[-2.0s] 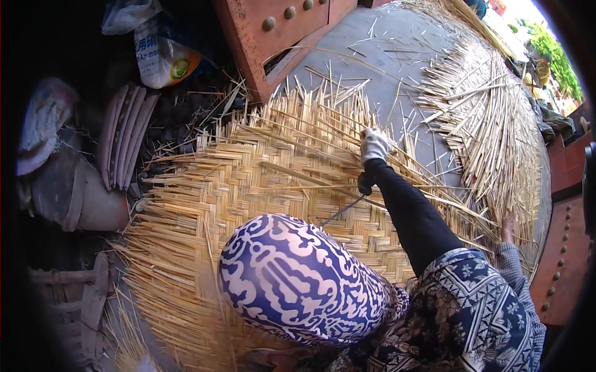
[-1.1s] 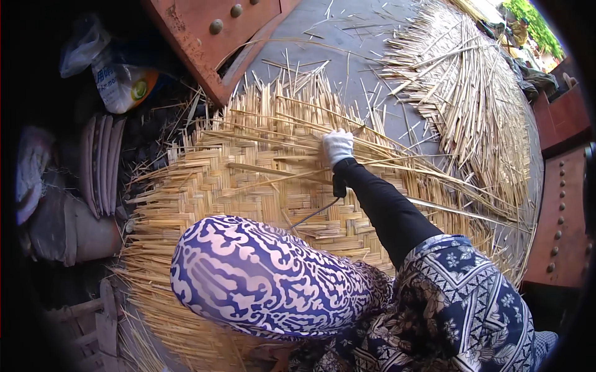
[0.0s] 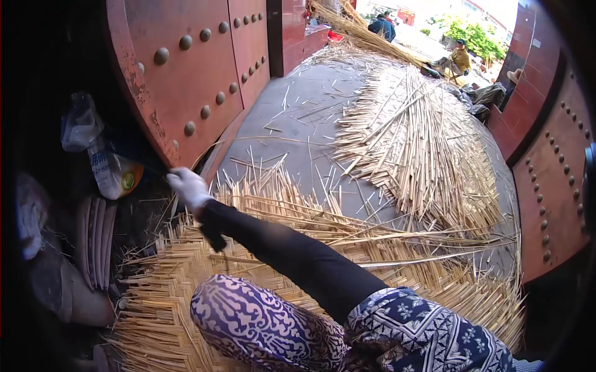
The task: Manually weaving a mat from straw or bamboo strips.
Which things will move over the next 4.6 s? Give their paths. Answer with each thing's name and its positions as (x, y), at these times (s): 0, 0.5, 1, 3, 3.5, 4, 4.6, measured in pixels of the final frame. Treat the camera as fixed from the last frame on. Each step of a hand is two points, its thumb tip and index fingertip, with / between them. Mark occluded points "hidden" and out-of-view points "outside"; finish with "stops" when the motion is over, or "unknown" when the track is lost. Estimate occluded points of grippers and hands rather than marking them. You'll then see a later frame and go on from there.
right hand: (170, 175)/(172, 174) outside (321, 200)/(329, 197) (293, 152)/(286, 147) (275, 194)/(277, 196) (78, 328)/(75, 322) unknown

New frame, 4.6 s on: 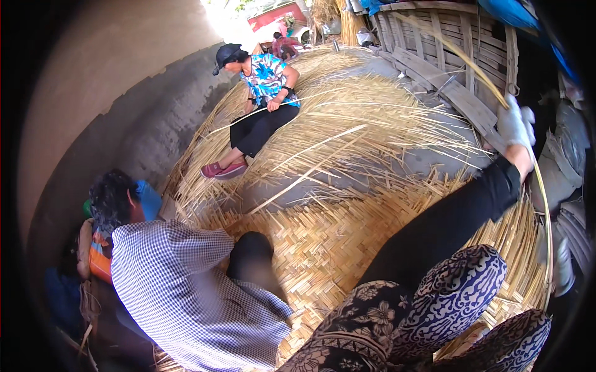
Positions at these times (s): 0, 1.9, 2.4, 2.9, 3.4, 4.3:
long flat reed strip: (503, 100) (424, 186) (421, 189) (421, 197) (422, 204) (437, 221)
left hand: (510, 93)/(516, 103) (440, 190)/(442, 193) (441, 194)/(444, 195) (447, 213)/(447, 217) (439, 208)/(440, 215) (449, 236)/(449, 238)
right hand: (505, 117)/(506, 119) (550, 231)/(551, 224) (462, 228)/(460, 232) (462, 235)/(460, 236) (460, 238)/(457, 243) (460, 251)/(460, 253)

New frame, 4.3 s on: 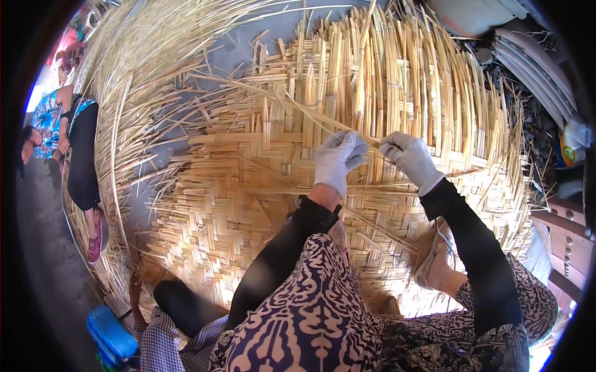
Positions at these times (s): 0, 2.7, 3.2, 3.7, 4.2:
long flat reed strip: (321, 119) (293, 102) (303, 89) (319, 72) (341, 49)
left hand: (353, 135)/(355, 135) (335, 124)/(334, 108) (387, 98)/(383, 92) (390, 85)/(389, 76) (391, 120)/(389, 117)
right hand: (382, 149)/(383, 149) (379, 145)/(385, 145) (411, 131)/(413, 126) (433, 128)/(431, 127) (416, 171)/(415, 159)

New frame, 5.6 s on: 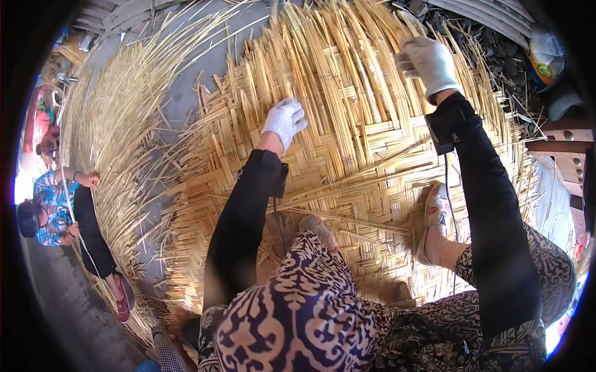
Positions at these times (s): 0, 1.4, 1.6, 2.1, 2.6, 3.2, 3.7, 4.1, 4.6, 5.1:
long flat reed strip: hidden (269, 60) (299, 58) (329, 66) (247, 135) (239, 132) (244, 136) (244, 142) (242, 156) (238, 157)
left hand: (293, 98)/(295, 97) (288, 86)/(309, 99) (308, 74)/(330, 87) (295, 69)/(297, 70) (273, 124)/(272, 122) (273, 120)/(272, 118) (271, 122)/(269, 123) (270, 124)/(267, 123) (276, 138)/(270, 137) (280, 138)/(274, 137)
right hand: (404, 42)/(399, 44) (351, 93)/(344, 95) (357, 99)/(350, 97) (354, 120)/(345, 119) (361, 121)/(358, 121) (370, 114)/(366, 115) (366, 115)/(359, 115) (371, 121)/(368, 122) (360, 102)/(363, 101) (284, 128)/(284, 118)

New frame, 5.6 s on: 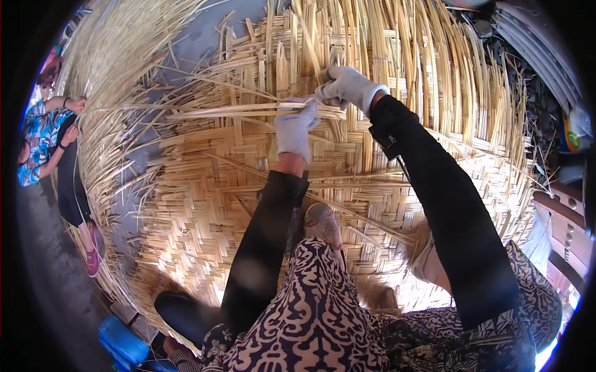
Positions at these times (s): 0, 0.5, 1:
left hand: (312, 101)/(309, 100) (312, 102)/(313, 100) (294, 105)/(289, 98)
right hand: (316, 94)/(319, 85) (332, 98)/(337, 87) (336, 97)/(347, 83)

